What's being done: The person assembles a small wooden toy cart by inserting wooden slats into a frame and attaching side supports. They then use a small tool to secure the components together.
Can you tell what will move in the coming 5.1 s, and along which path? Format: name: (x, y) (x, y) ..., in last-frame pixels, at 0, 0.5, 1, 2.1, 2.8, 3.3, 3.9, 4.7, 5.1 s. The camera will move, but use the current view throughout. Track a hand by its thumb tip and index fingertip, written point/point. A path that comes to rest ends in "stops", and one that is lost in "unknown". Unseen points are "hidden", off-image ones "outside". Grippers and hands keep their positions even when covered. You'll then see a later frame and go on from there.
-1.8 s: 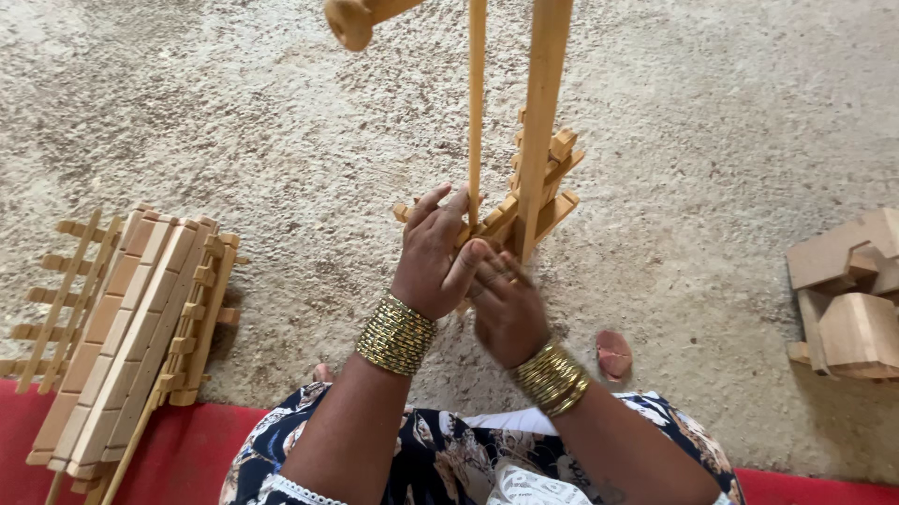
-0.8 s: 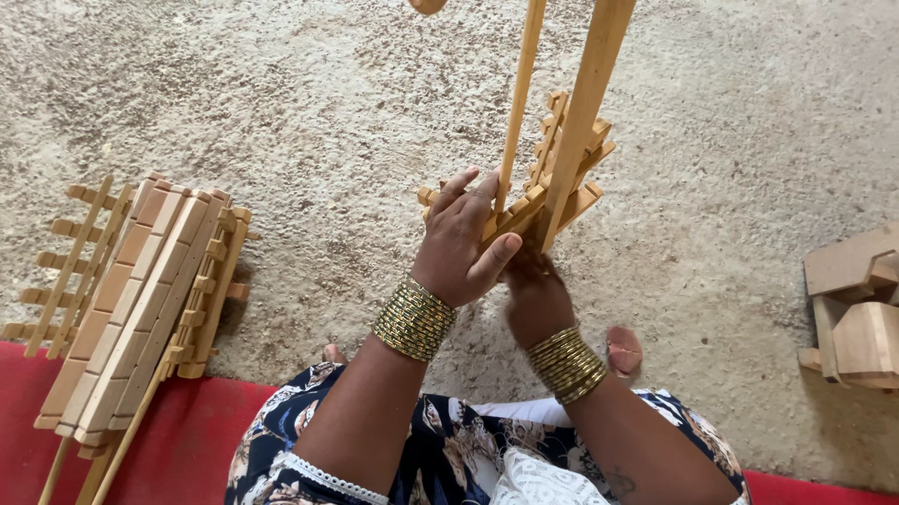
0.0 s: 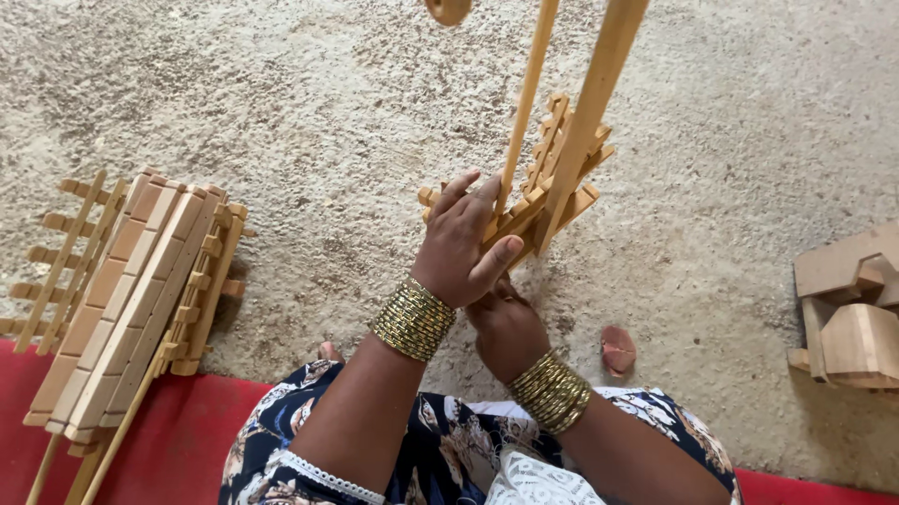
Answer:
wooden toy cart frame with long pole: (538, 205) (538, 203) (543, 209) (552, 207) (553, 203) (549, 203) (538, 201) (531, 193) (530, 188)
small piece of sandpaper: hidden hidden (594, 181) (584, 201) (572, 204) (580, 196) (563, 198) (547, 202) (539, 204)
left hand: (516, 237)/(493, 173) (516, 236)/(493, 171) (516, 233)/(497, 172) (525, 241)/(501, 181) (527, 237)/(503, 177) (523, 241)/(501, 182) (503, 216)/(493, 172) (489, 201)/(484, 161) (489, 209)/(477, 162)
right hand: (476, 310)/(463, 298) (495, 289)/(486, 280) (600, 212)/(593, 201) (598, 197)/(584, 199) (590, 201)/(574, 191) (594, 202)/(576, 198) (580, 201)/(567, 200) (530, 235)/(530, 233) (533, 214)/(534, 211)

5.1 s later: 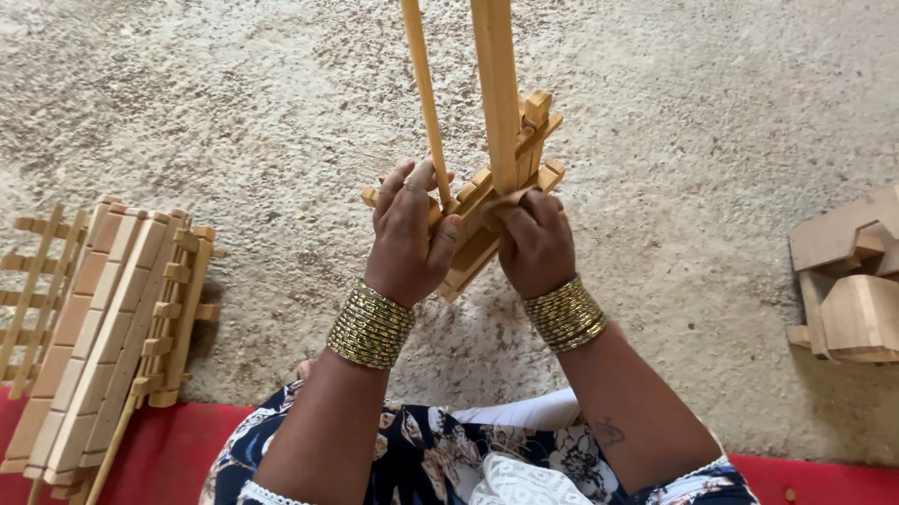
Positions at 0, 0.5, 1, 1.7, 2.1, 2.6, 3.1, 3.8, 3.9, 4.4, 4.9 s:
wooden toy cart frame with long pole: (489, 189) (443, 163) (444, 162) (443, 163) (442, 169) (480, 183) (473, 175) stops
small piece of sandpaper: (503, 205) (513, 214) (489, 226) (428, 262) (541, 198) hidden hidden hidden (464, 282) (545, 219) (536, 222)
left hand: (448, 215)/(430, 167) (394, 190)/(371, 140) (396, 193)/(373, 141) (393, 194)/(374, 143) (373, 197)/(358, 145) (418, 209)/(419, 155) (414, 202)/(408, 150) (424, 209)/(415, 152) stops
right hand: (497, 216)/(498, 213) (507, 224)/(514, 196) (486, 221)/(482, 218) (437, 283)/(434, 288) (541, 207)/(542, 196) (507, 226)/(518, 215) (451, 278)/(447, 257) (480, 281)/(466, 258) (466, 303)/(461, 287) (558, 222)/(561, 205) (532, 228)/(549, 207)

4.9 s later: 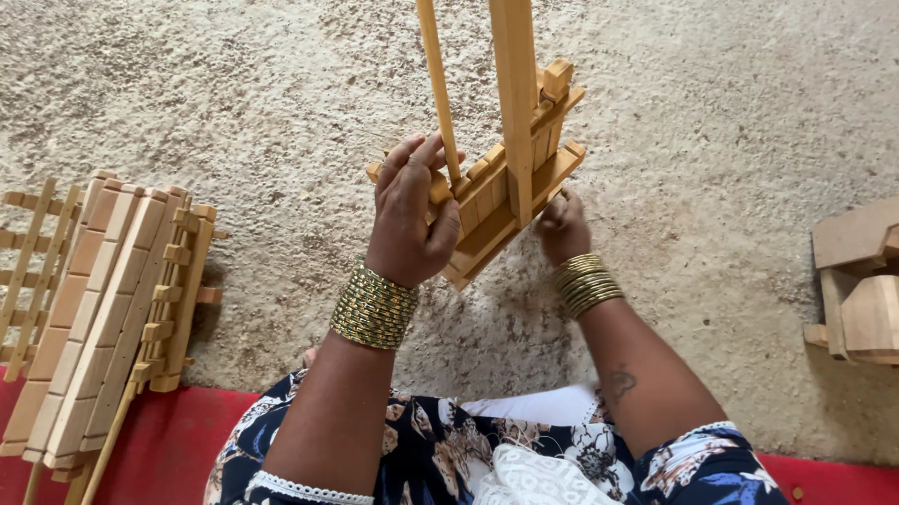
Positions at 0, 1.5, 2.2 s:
small piece of sandpaper: (552, 210) (538, 169) hidden
right hand: (548, 217)/(566, 195) (536, 188)/(530, 183) (538, 189)/(534, 189)

